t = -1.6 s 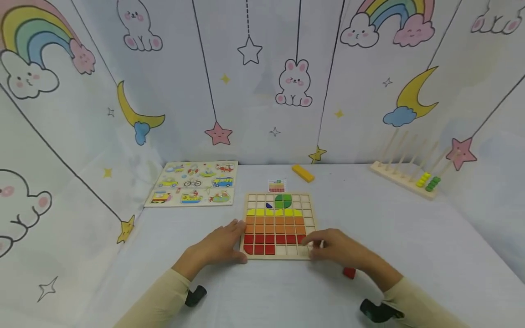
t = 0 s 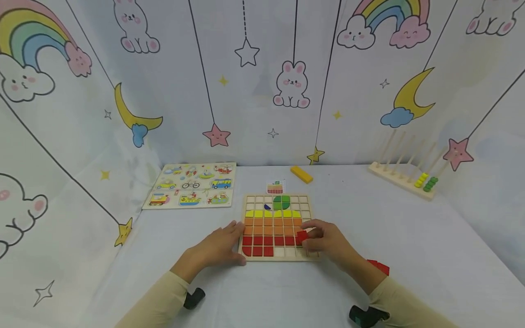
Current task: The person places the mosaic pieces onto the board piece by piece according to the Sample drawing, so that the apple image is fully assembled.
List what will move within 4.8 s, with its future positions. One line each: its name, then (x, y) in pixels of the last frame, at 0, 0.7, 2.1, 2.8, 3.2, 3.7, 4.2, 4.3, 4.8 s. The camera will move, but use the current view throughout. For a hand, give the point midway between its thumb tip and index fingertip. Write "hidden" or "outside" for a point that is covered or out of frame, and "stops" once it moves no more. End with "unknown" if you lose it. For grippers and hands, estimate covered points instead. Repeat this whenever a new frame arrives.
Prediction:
red square mosaic tile: (302, 237) (279, 250) stops
red square mosaic tile: (384, 269) (384, 269) (391, 274) (390, 271) (369, 255) (346, 237) (324, 234) (319, 234) (291, 247)
right hand: (302, 236) (280, 254) (376, 266) (391, 278) (378, 254) (346, 233) (324, 234) (319, 235) (290, 250)

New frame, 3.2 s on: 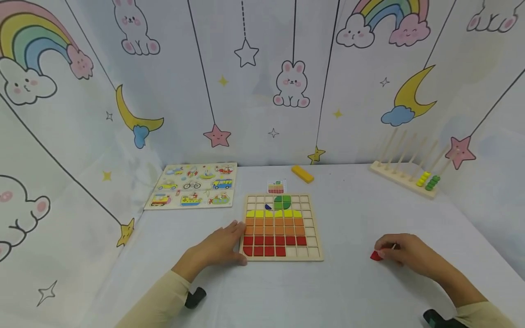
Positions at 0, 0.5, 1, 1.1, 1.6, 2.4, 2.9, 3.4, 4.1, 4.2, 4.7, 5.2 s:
red square mosaic tile: (370, 254) (346, 236) (324, 233) (320, 234) (292, 246) (291, 252) stops
red quarter-circle mosaic tile: (376, 256) (376, 256) (376, 256) (376, 256) (376, 256) (376, 256) (375, 256) (369, 250) (346, 231) (339, 232) (303, 251) hidden
right hand: (379, 253) (346, 232) (325, 233) (320, 234) (290, 249) (299, 248) (373, 255) (369, 250) (345, 230) (338, 232) (304, 250) unknown

